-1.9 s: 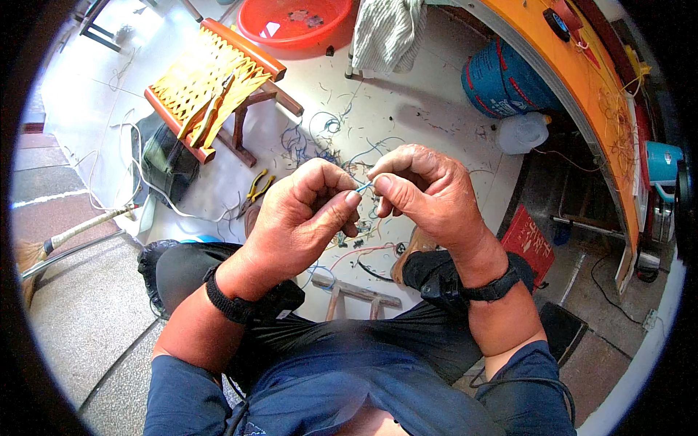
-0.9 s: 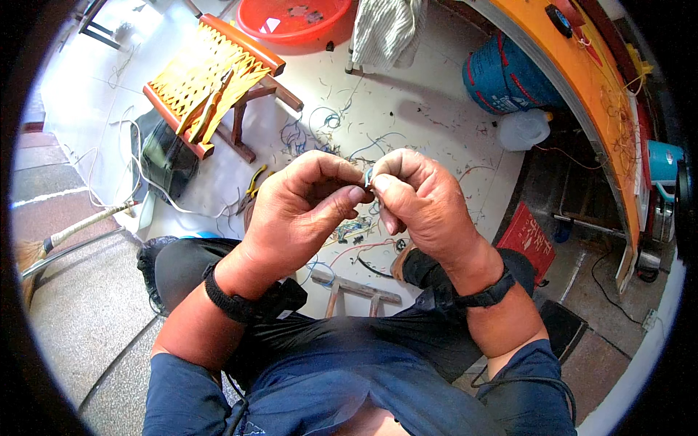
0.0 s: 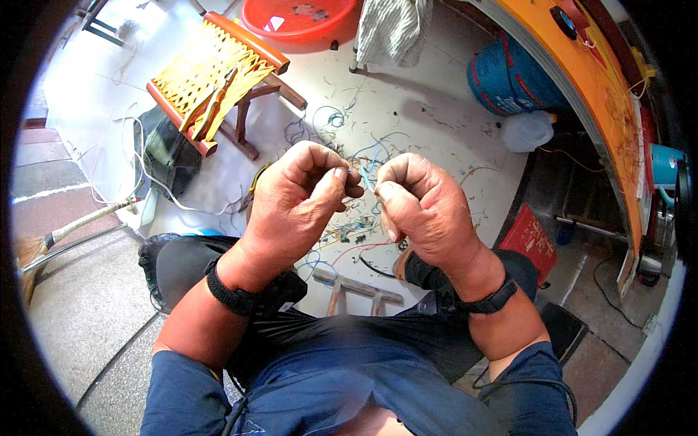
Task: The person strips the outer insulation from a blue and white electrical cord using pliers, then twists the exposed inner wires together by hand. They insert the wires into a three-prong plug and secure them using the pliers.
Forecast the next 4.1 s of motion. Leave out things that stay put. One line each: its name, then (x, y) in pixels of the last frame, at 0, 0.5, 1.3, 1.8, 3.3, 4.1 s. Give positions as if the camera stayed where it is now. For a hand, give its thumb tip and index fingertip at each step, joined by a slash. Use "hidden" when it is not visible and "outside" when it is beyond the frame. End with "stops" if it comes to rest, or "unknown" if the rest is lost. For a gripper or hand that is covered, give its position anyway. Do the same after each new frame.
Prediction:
thin blue-insulated copper wire: (369, 183) (380, 190) (374, 197) (375, 194) (376, 194) (365, 193)
left hand: (346, 173)/(347, 171) (368, 200)/(367, 193) (362, 191)/(361, 181) (361, 201)/(368, 192) (357, 201)/(360, 201) (353, 186)/(355, 178)
right hand: (380, 189)/(377, 192) (391, 186)/(385, 186) (391, 210)/(388, 200) (386, 204)/(387, 200) (396, 197)/(395, 188) (374, 211)/(372, 211)

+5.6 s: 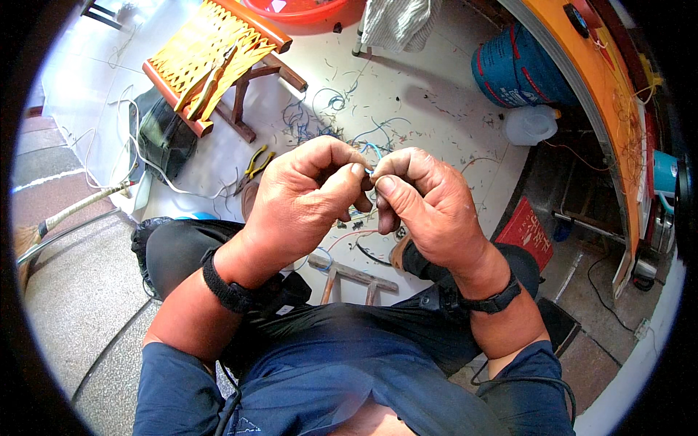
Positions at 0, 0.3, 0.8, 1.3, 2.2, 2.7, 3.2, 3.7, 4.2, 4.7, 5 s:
thin blue-insulated copper wire: (369, 171) (365, 166) (382, 182) (382, 184) (380, 192) (354, 183) (348, 179) (375, 182) (433, 198) (487, 211) (459, 194)
left hand: (359, 169)/(367, 171) (343, 158)/(349, 157) (367, 193)/(373, 178) (376, 192)/(373, 192) (374, 184)/(375, 184) (350, 159)/(357, 158) (328, 135)/(336, 141) (276, 104)/(288, 108) (208, 89)/(219, 90) (322, 151)/(323, 145) (394, 195)/(403, 172)
right hand: (383, 181)/(375, 184) (384, 182)/(377, 183) (393, 183)/(389, 183) (394, 189)/(400, 181) (384, 208)/(399, 207) (381, 218)/(398, 218) (393, 220)/(413, 220) (423, 230)/(439, 231) (519, 227)/(522, 238) (519, 193)/(522, 205) (488, 195)/(498, 204)

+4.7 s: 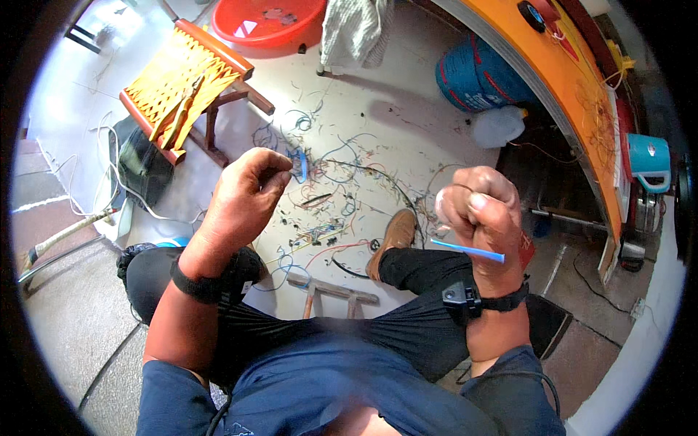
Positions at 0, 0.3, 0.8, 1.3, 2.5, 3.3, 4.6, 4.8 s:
thin blue-insulated copper wire: (438, 218) (409, 204) (378, 199) (391, 190) (350, 218) (379, 216) (621, 124) (617, 122)
left hand: (283, 174)/(284, 168) (344, 211)/(354, 189) (362, 236)/(370, 231) (341, 217)/(334, 221) (349, 232)/(338, 229) (345, 234)/(333, 237) (321, 226)/(322, 209) (321, 227)/(323, 208)
right hand: (469, 198)/(475, 208) (439, 203)/(449, 211) (429, 183)/(435, 195) (460, 161)/(458, 171) (372, 190)/(363, 225) (410, 155)/(400, 187) (633, 113)/(629, 110) (627, 110)/(629, 108)

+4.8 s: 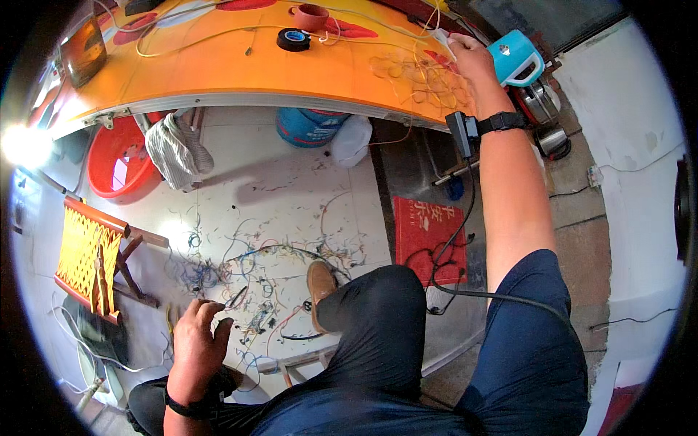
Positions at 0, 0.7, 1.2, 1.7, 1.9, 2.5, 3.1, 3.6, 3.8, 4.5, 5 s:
short black cable piece: (416, 252) (416, 252) (416, 252) (416, 252) (412, 256) (402, 256) (366, 259) (362, 264) (362, 264) hidden hidden
left hand: (228, 325)/(220, 311) (235, 312)/(230, 303) (246, 325)/(242, 319) (263, 349)/(259, 343) (258, 347)/(253, 344) (255, 345)/(251, 345) (263, 348)/(259, 351) (215, 332)/(210, 330) (167, 339)/(163, 335) (163, 398)/(166, 398) (175, 371)/(176, 369)
right hand: (447, 39)/(451, 35) (488, 159)/(483, 152) (394, 314)/(394, 311) (389, 302)/(393, 299) (388, 292)/(395, 287) (373, 282)/(376, 284) (399, 266)/(398, 267) (378, 255)/(376, 255) (380, 238)/(377, 237) (358, 174)/(345, 166) (233, 289)/(218, 269)

